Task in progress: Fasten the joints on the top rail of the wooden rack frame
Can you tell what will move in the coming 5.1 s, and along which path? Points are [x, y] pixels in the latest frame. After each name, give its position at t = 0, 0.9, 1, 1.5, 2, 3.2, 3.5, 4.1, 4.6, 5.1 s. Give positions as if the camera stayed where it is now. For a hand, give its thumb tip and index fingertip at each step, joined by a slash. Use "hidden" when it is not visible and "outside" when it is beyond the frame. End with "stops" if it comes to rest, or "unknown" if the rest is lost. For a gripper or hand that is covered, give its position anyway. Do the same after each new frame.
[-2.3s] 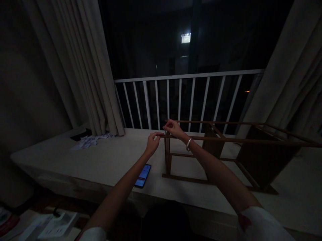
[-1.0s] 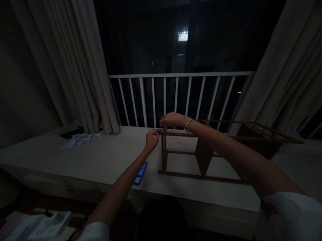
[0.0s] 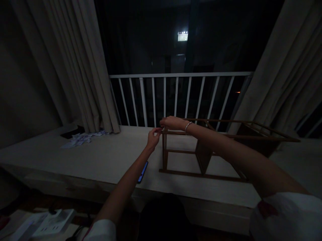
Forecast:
right hand: [164, 127]/[163, 127] [162, 127]/[164, 126] [162, 126]/[164, 126] [162, 124]/[163, 129] [163, 125]/[163, 129] [165, 131]/[167, 131] stops

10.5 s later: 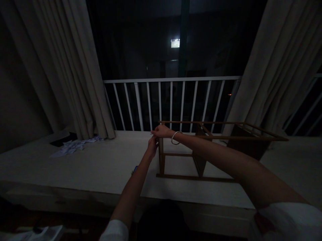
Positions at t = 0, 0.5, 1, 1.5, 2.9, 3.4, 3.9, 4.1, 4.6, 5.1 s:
left hand: [157, 136]/[159, 136] [156, 136]/[158, 137] [157, 137]/[158, 137] [156, 136]/[158, 137] [156, 136]/[158, 137] [156, 137]/[158, 137] [157, 135]/[157, 134] [156, 134]/[156, 128] [156, 132]/[157, 132] [156, 133]/[154, 132]
right hand: [152, 132]/[156, 135] [153, 133]/[156, 134] [157, 136]/[159, 135] [159, 136]/[160, 133] [157, 132]/[160, 132] [158, 132]/[159, 132] stops

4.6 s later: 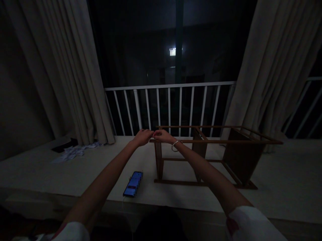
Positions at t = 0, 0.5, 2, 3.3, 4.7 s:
small metal hex key: [153, 135] [152, 136] [153, 138] [157, 139] [160, 136]
left hand: [153, 137]/[153, 137] [152, 138]/[151, 137] [153, 140]/[153, 139] [157, 143]/[160, 141] [160, 137]/[162, 137]
right hand: [156, 138]/[153, 137] [156, 138]/[153, 136] [155, 139]/[155, 138] [156, 140]/[157, 139] [164, 130]/[162, 128]

